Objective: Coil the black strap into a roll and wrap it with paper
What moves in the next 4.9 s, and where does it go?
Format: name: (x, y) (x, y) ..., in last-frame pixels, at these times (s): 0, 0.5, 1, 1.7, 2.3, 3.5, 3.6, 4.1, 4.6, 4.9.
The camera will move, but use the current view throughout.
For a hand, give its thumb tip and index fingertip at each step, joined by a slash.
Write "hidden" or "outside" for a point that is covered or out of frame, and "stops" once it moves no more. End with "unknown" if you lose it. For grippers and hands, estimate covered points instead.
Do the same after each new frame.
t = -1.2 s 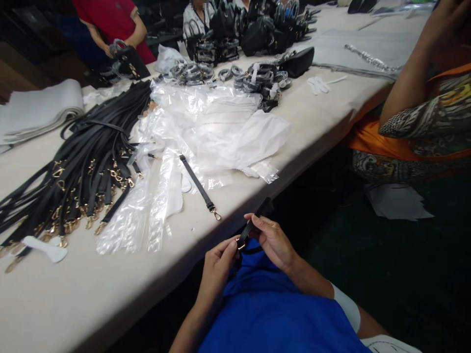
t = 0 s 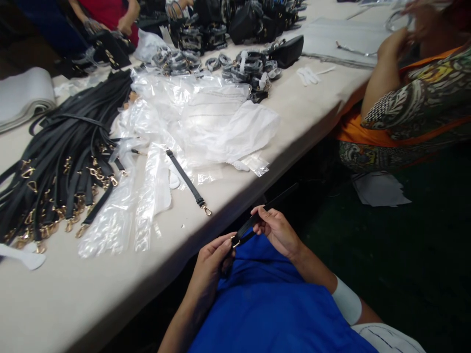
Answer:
long black strap with gold buckle: (246, 229) (248, 228) (244, 230) (239, 232) (238, 250) (217, 281) (217, 284) (235, 258) (227, 249) (222, 234)
left hand: (231, 239)/(237, 234) (240, 240)/(241, 234) (238, 238)/(238, 233) (236, 240)/(233, 234) (233, 249)/(229, 239) (225, 249)/(227, 244) (225, 255)/(230, 250) (232, 280)/(236, 256) (196, 255)/(209, 255) (172, 275)/(182, 256)
right hand: (260, 208)/(253, 214) (251, 216)/(247, 220) (245, 222)/(239, 227) (237, 237)/(235, 238) (241, 255)/(235, 250) (246, 254)/(234, 251) (246, 245)/(234, 238) (250, 246)/(249, 246) (248, 237)/(240, 230) (259, 221)/(252, 219)

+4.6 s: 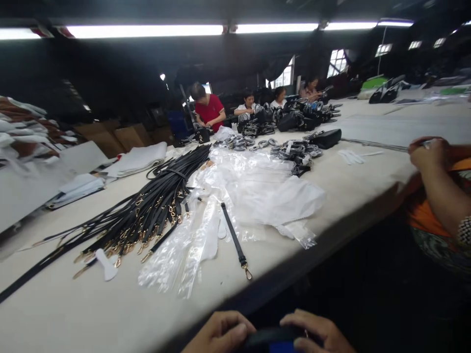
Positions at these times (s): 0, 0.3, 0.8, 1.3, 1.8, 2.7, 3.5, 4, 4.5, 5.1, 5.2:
long black strap with gold buckle: (271, 337) (267, 311) (255, 309) (250, 328) (244, 345) hidden outside outside outside outside outside
left hand: (241, 326)/(248, 336) (216, 342)/(225, 322) (202, 321)/(202, 305) (210, 323)/(214, 310) (226, 339)/(241, 314) unknown
right hand: (297, 329)/(286, 315) (311, 310)/(301, 304) (308, 308)/(297, 310) outside/(285, 341) outside/(246, 324) unknown

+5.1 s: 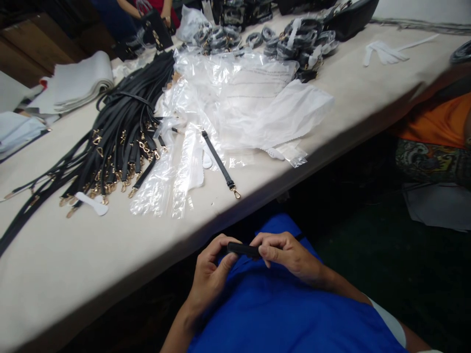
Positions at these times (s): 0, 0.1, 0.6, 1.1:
long black strap with gold buckle: (244, 251) (247, 254) (247, 258) (253, 265)
left hand: (236, 252)/(239, 249) (236, 251)/(239, 249) (239, 264)/(243, 255) (242, 275)/(248, 260)
right hand: (260, 249)/(267, 269) (261, 255)/(275, 272) (268, 255)/(285, 267) (264, 260)/(273, 272)

